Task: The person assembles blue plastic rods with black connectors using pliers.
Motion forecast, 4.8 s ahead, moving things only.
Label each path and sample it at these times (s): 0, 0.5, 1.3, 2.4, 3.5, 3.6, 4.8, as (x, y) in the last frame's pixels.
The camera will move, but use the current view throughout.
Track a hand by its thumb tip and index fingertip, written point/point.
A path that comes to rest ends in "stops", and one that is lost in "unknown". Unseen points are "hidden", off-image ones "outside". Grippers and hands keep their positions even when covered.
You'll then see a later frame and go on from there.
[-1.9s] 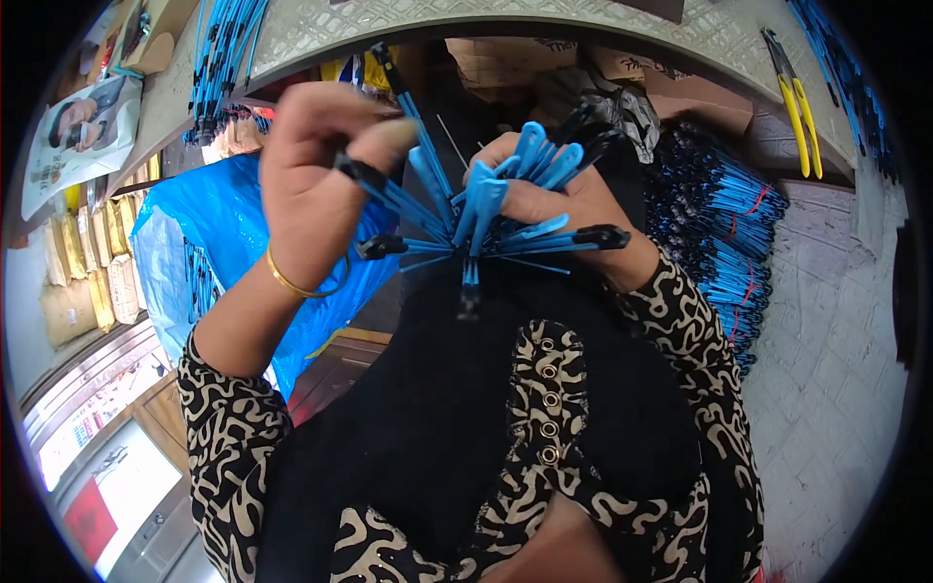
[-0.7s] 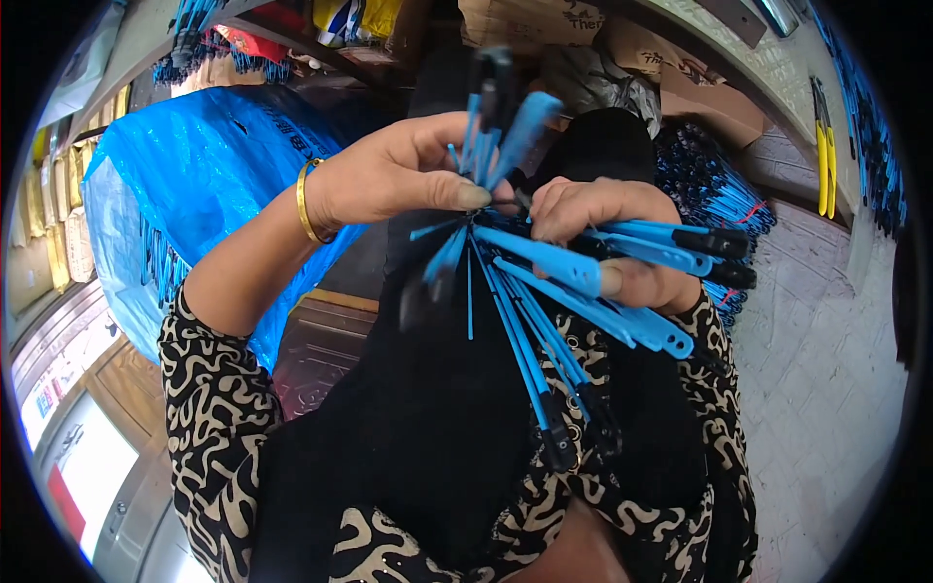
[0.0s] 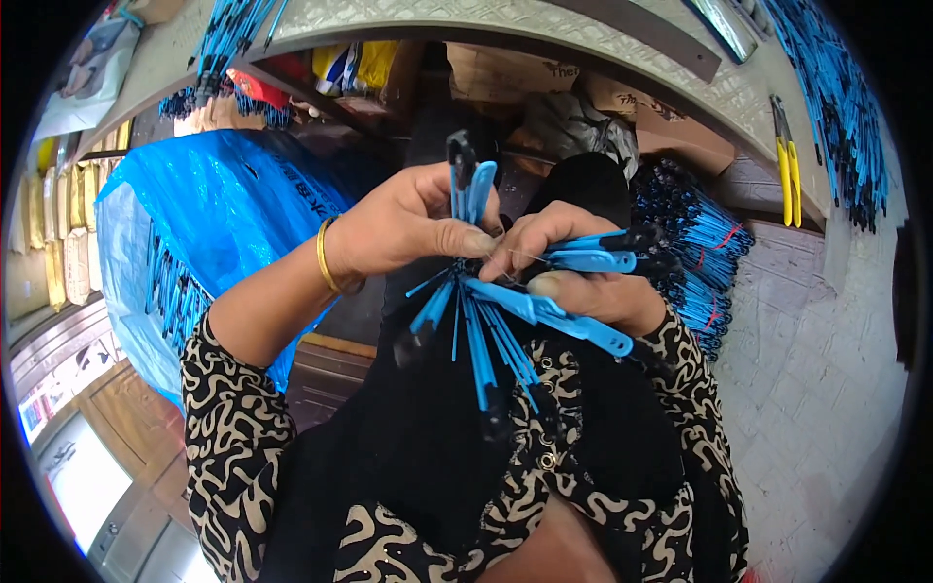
wired bundle of blue umbrella ribs: (496, 284) (503, 309) (504, 305) (497, 311) (506, 225) (514, 236) (519, 257)
left hand: (489, 245)/(489, 227) (483, 288)/(494, 274) (474, 289)/(480, 268) (458, 302)/(465, 283) (502, 211)/(506, 227) (506, 218)/(507, 235) (519, 221)/(519, 219)
right hand: (534, 288)/(517, 269) (540, 319)/(525, 299) (529, 301)/(524, 285) (510, 321)/(506, 294) (643, 202)/(587, 148) (645, 173)/(577, 130) (512, 269)/(510, 262)

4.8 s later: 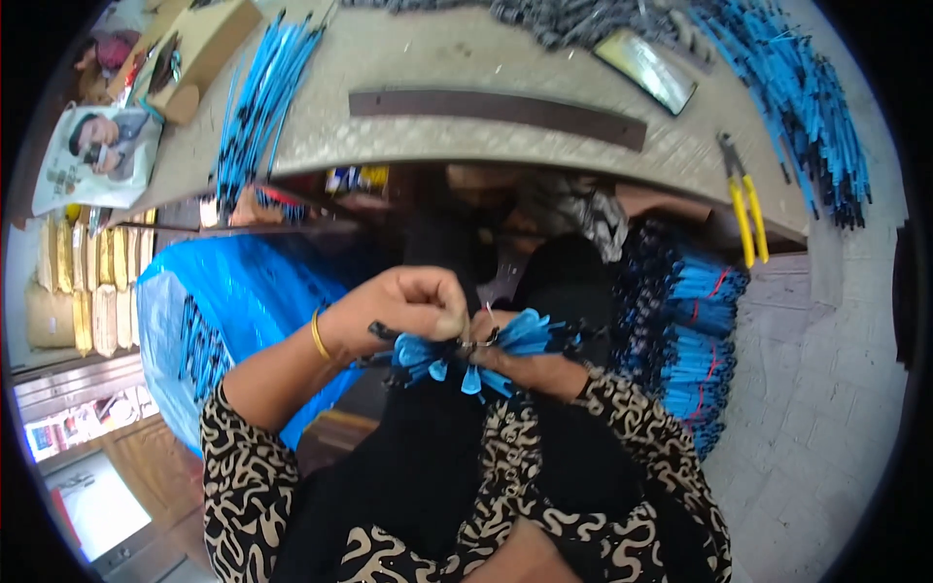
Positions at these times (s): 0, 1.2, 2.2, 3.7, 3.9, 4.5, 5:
wired bundle of blue umbrella ribs: (469, 354) (518, 311) (489, 341) (466, 353) (468, 355) (485, 371) (485, 368)
grey plastic umbrella runner: hidden (427, 49) (474, 218) (468, 334) (475, 337) (481, 352) (475, 347)
left hand: (455, 331)/(458, 328) (429, 18)/(429, 20) (469, 232)/(492, 200) (451, 340)/(477, 324) (448, 362)/(470, 328) (468, 380)/(484, 341) (477, 366)/(480, 337)
right hand: (471, 362)/(472, 355) (517, 320)/(491, 308) (488, 352)/(473, 338) (473, 358)/(460, 339) (472, 362)/(465, 345) (497, 365)/(480, 343) (485, 362)/(483, 350)

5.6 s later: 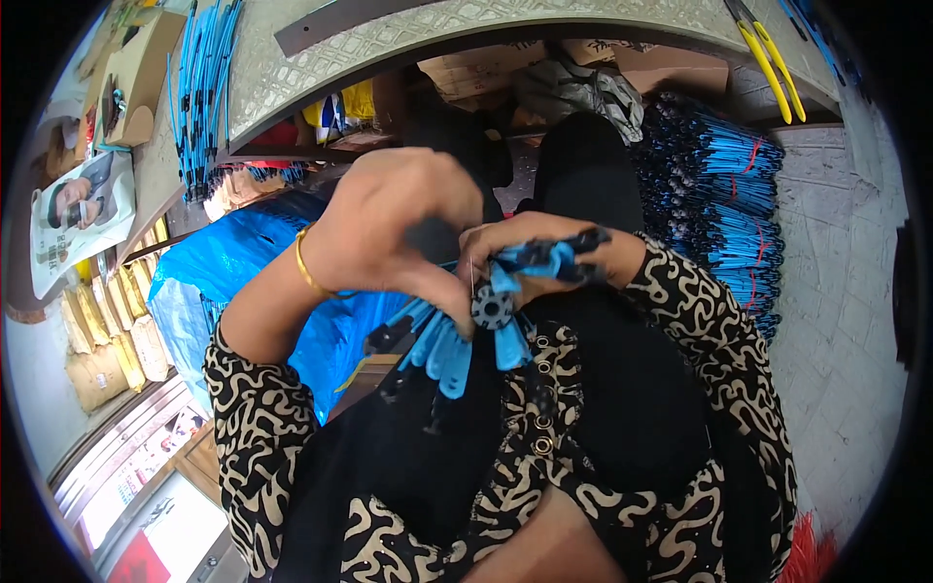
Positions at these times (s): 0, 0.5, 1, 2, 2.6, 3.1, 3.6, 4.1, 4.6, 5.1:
wired bundle of blue umbrella ribs: (481, 306) (411, 135) (415, 147) (495, 163) (499, 170) (447, 155) (458, 144) (434, 139) (430, 142) (431, 148)
grey plastic umbrella runner: (491, 306) (414, 141) (420, 152) (484, 170) (486, 179) (438, 167) (443, 150) (418, 148) stops
yellow-handled pliers: (765, 52) (765, 52) (765, 52) (765, 52) (765, 52) (744, 36) (583, 146) (554, 117) (546, 132) (544, 191)
left hand: (481, 279)/(482, 227) (420, 205)/(345, 139) (439, 174)/(417, 131) (506, 184)/(499, 162) (504, 196)/(500, 171) (477, 180)/(462, 168) (491, 197)/(500, 137) (468, 202)/(483, 127) (468, 201)/(485, 133) (472, 210)/(483, 156)
right hand: (494, 305)/(461, 278) (418, 179)/(423, 143) (432, 228)/(441, 139) (540, 193)/(507, 140) (518, 194)/(514, 174) (739, 52)/(756, 44) (629, 161)/(616, 130) (591, 121)/(559, 74) (578, 137)/(562, 110) (591, 238)/(548, 181)

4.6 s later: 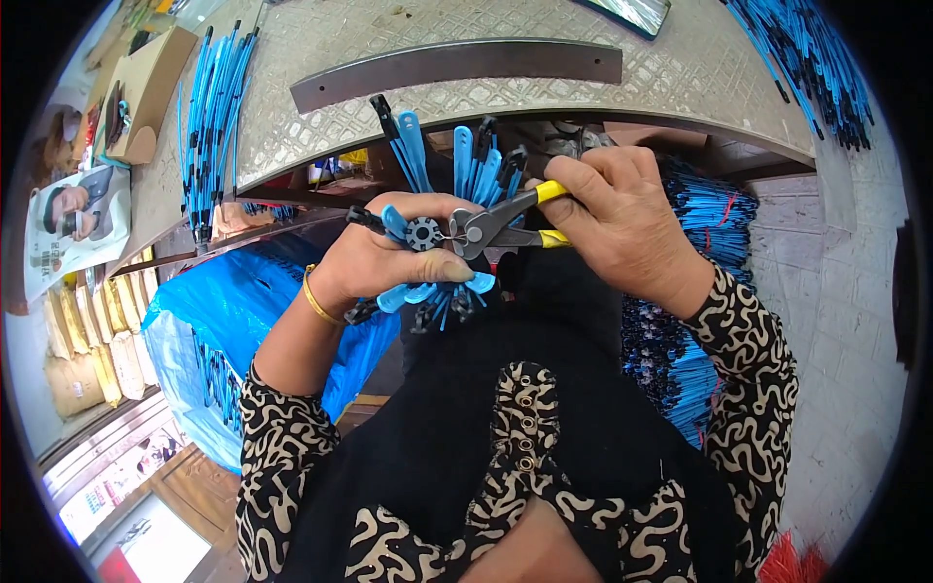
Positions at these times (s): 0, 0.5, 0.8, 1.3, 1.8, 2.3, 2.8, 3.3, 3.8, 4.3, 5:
wired bundle of blue umbrella ribs: (434, 226) (432, 230) (442, 228) (433, 213) (447, 220) (461, 241) (459, 245) (448, 256) (462, 230) (368, 175) (227, 107)
grey plastic umbrella runner: (423, 233) (423, 235) (440, 235) (427, 217) (441, 225) (453, 247) (453, 253) (442, 265) (453, 242) hidden hidden
yellow-handled pliers: (536, 217) (533, 270) (549, 284) (533, 247) (543, 252) (543, 292) (550, 287) (533, 303) (558, 261) (737, 122) (743, 93)
left hand: (466, 283)/(483, 218) (469, 290)/(480, 239) (482, 284)/(488, 238) (474, 261)/(482, 217) (479, 274)/(493, 226) (483, 306)/(508, 245) (486, 307)/(507, 250) (473, 320)/(500, 264) (496, 304)/(511, 238) (358, 120)/(317, 53) (232, 54)/(219, 37)
right hand: (565, 222)/(553, 198) (571, 313)/(535, 260) (598, 320)/(545, 275) (584, 303)/(548, 240) (569, 307)/(542, 257) (579, 308)/(569, 330) (587, 305)/(580, 322) (554, 318)/(549, 331) (591, 291)/(597, 275) (731, 160)/(740, 148) (763, 71)/(769, 72)

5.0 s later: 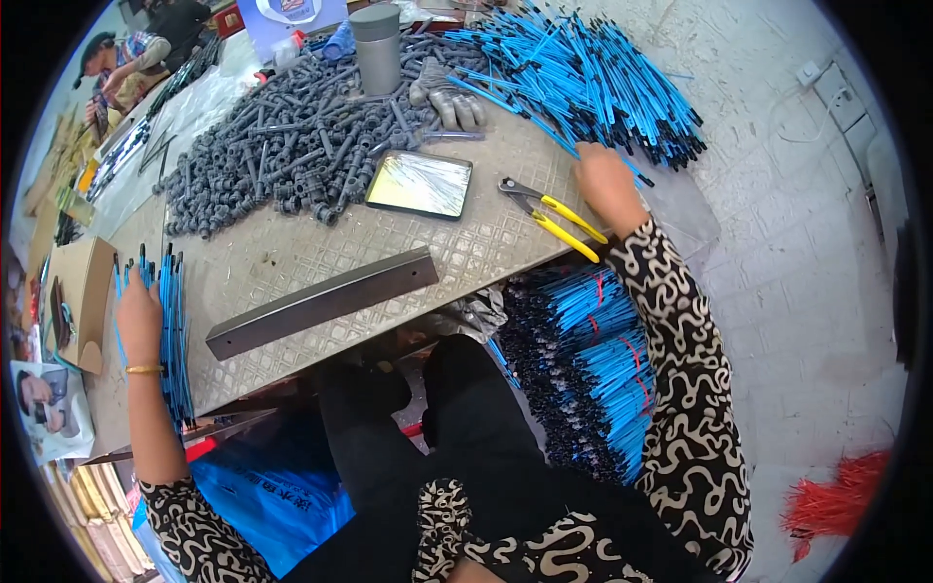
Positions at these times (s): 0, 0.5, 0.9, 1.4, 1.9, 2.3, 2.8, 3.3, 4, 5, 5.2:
wired bundle of blue umbrella ribs: (157, 335) (170, 351) stops
blue rib with black connectors: (539, 120) (484, 121) (418, 235) (419, 255) (433, 247) (349, 363) (303, 356) (286, 359) (313, 289) (284, 272) (274, 349)
blue rib with black connectors: hidden hidden hidden hidden hidden (572, 49) (543, 38) (544, 37) (498, 102) (335, 145) (340, 199)
left hand: (151, 285)/(138, 266) (201, 248)/(201, 229) (274, 238)/(278, 220) (311, 232)/(314, 223) (311, 232)/(330, 241) (232, 380)/(285, 379) (247, 361)/(288, 347) (261, 376)/(270, 316) (330, 249)/(328, 207) (216, 167)/(249, 155) (206, 219)/(242, 205)
right hand: (575, 164)/(582, 159) (565, 183)/(567, 195) (549, 273)/(547, 255) (540, 321)/(533, 299) (546, 301)/(518, 273) (591, 78)/(594, 75) (553, 55)/(563, 63) (556, 58)/(547, 64) (557, 133)/(555, 143) (638, 210)/(627, 223) (612, 187)/(573, 173)

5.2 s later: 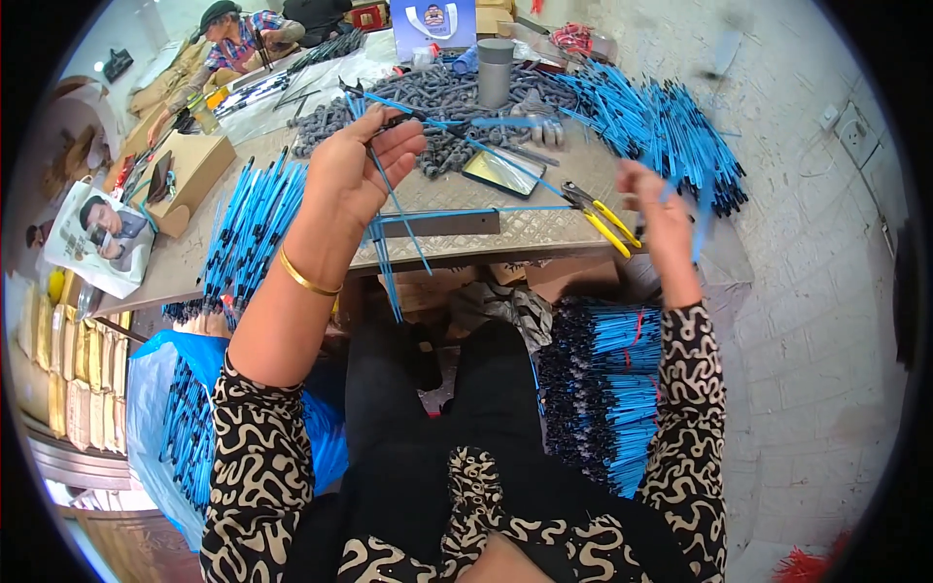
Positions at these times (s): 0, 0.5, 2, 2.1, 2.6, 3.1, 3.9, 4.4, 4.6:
blue rib with black connectors: (375, 211) (316, 198) (349, 274) (375, 269) (434, 233) (443, 212) (429, 249) (416, 233) (409, 214)
blue rib with black connectors: (459, 131) (440, 160) (358, 283) (384, 282) (447, 238) (451, 214) (436, 247) (423, 231) (416, 215)
blue rib with black connectors: (706, 168) (597, 121) (560, 214) (467, 250) (477, 248) (497, 223) (441, 245) (428, 230) (421, 216)
blue rib with black connectors: hidden hidden hidden hidden hidden hidden (641, 136) (622, 122) (556, 119)
left hand: (374, 109)/(397, 113) (327, 137)/(349, 150) (337, 224)/(343, 198) (379, 230)/(386, 204) (432, 206)/(426, 173) (460, 190)/(452, 170) (419, 259)/(440, 246) (416, 210)/(430, 190) (413, 166)/(423, 159)
right hand: (643, 180)/(619, 173) (586, 212)/(567, 215) (559, 296)/(545, 343) (509, 329)/(510, 376) (488, 345)/(503, 289) (517, 323)/(522, 285) (658, 157)/(653, 160) (651, 155)/(644, 161) (601, 202)/(595, 202)

